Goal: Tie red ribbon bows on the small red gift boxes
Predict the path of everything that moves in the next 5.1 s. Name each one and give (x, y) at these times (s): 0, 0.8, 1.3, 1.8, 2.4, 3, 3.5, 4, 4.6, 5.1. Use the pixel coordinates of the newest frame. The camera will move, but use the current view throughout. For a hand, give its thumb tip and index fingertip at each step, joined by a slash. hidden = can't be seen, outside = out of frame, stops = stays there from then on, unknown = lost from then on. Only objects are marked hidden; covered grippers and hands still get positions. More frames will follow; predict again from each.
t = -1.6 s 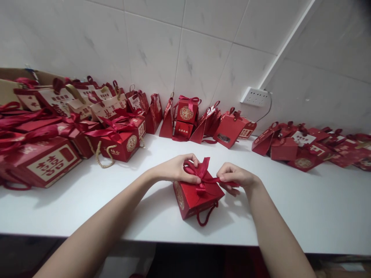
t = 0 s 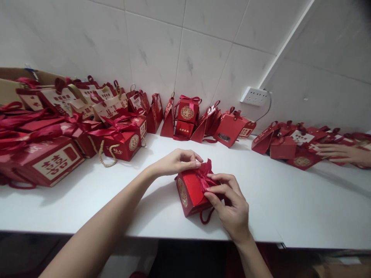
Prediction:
red gift box with round gold emblem: (197, 191) (198, 193) (198, 195) (191, 195) (186, 197) (197, 153) (199, 154) (200, 153) (201, 153) (211, 150)
left hand: (202, 165)/(190, 169) (200, 167)/(188, 173) (192, 189)/(203, 153) (193, 160)/(192, 140) (196, 172)/(200, 164) (190, 148)/(184, 146) (190, 154)/(187, 149) (190, 153)/(188, 154) (197, 149)/(191, 151) (197, 172)/(191, 177)
right hand: (208, 192)/(207, 192) (210, 204)/(207, 204) (232, 214)/(230, 173) (230, 212)/(233, 182) (182, 221)/(219, 182) (197, 167)/(211, 138) (199, 165)/(214, 138) (200, 166)/(213, 139) (200, 166)/(213, 138) (208, 161)/(222, 136)

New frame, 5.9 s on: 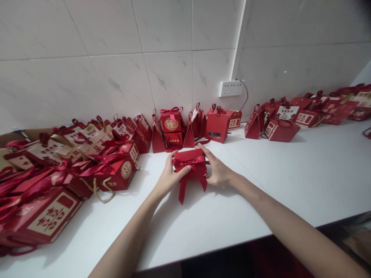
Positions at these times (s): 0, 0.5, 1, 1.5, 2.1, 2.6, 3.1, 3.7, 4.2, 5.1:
red gift box with round gold emblem: (190, 165) (190, 165) (190, 165) (190, 166) (198, 163) (204, 139) (198, 133) stops
red gift box with cream double-happiness label: (282, 130) (282, 130) (282, 130) (282, 130) (282, 130) (282, 130) (282, 130) (277, 128) (272, 116) (192, 167)
left hand: (189, 164)/(179, 151) (191, 166)/(179, 153) (180, 159)/(175, 165) (177, 156)/(175, 163) (172, 157)/(175, 158) (184, 174)/(188, 174) (184, 176)/(189, 176) (186, 173)/(188, 174) (188, 172)/(188, 173) (183, 167)/(176, 151)
right hand: (201, 177)/(198, 144) (202, 158)/(212, 166) (201, 161)/(208, 167) (202, 160)/(208, 167) (203, 161)/(206, 144) (206, 155)/(211, 148) (198, 151)/(194, 146) (271, 124)/(288, 119) (280, 122)/(283, 117) (212, 148)/(202, 145)

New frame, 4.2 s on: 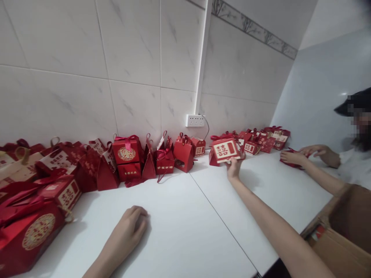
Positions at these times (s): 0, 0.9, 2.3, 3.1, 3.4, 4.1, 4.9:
red gift box with cream double-happiness label: (227, 150) (142, 221) (142, 225) (142, 219) (144, 212) (148, 208) (150, 209)
left hand: (146, 218)/(148, 218) (137, 216)/(132, 192) (130, 204)/(134, 197) (131, 206)/(129, 209) (133, 207)/(129, 217) (144, 222)/(139, 237) (149, 239)/(149, 242)
right hand: (232, 156)/(234, 151) (174, 186)/(165, 182) (158, 211)/(161, 185) (152, 228)/(164, 181) (154, 225)/(164, 183) (157, 215)/(168, 181) (160, 211)/(169, 179)

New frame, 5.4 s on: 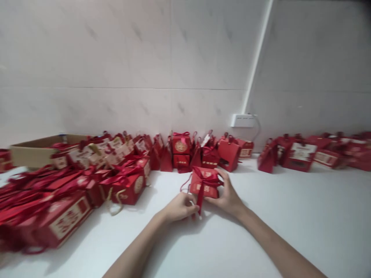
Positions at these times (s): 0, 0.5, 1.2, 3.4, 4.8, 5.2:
red gift box with cream double-happiness label: (205, 184) (203, 181) (200, 187) (201, 194) (198, 192) (196, 192)
left hand: (202, 208)/(198, 214) (188, 182)/(185, 192) (197, 189)/(189, 172) (201, 197)/(188, 178) unknown
right hand: (205, 196)/(216, 170) (202, 200)/(216, 168) (203, 205)/(211, 171) (209, 201)/(212, 174) (198, 224)/(210, 235) (187, 223)/(195, 235)

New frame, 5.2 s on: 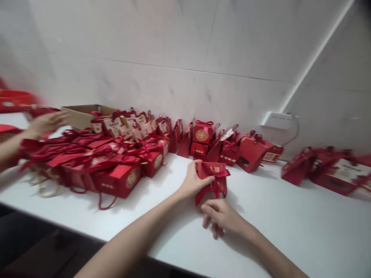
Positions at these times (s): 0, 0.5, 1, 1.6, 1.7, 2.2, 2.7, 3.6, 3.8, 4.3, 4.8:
red gift box with cream double-happiness label: (212, 181) (213, 176) (213, 178) (213, 178) (212, 178) (212, 178) (213, 179) (216, 178) (217, 178) stops
left hand: (213, 178)/(202, 163) (214, 176)/(202, 162) (214, 177)/(203, 163) (215, 178)/(203, 164) (215, 178)/(203, 163) (214, 177)/(203, 165) (215, 178)/(203, 165) (214, 176)/(208, 166) (210, 170)/(206, 172) (209, 170)/(205, 174) (206, 169)/(204, 174)
right hand: (200, 206)/(204, 217) (199, 203)/(201, 214) (211, 214)/(212, 223) (232, 192)/(232, 208) (235, 179)/(238, 193) (223, 191)/(231, 200) (228, 198)/(235, 207) (225, 182)/(225, 188) (227, 180)/(226, 186) (234, 174)/(235, 184) (234, 176)/(238, 186)

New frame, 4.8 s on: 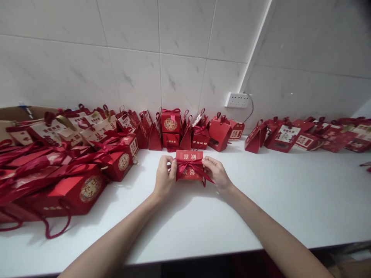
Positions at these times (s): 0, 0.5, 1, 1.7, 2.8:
red gift box with cream double-happiness label: (189, 166) (191, 165) (192, 165) (190, 165) (199, 161)
left hand: (174, 160)/(174, 165) (176, 162)/(174, 166) (172, 156)/(172, 161) (196, 187)/(199, 184) (167, 159)/(167, 163)
right hand: (201, 160)/(207, 168) (193, 181)/(203, 151) (195, 182)/(201, 147) (189, 183)/(207, 152) (199, 178)/(219, 145)

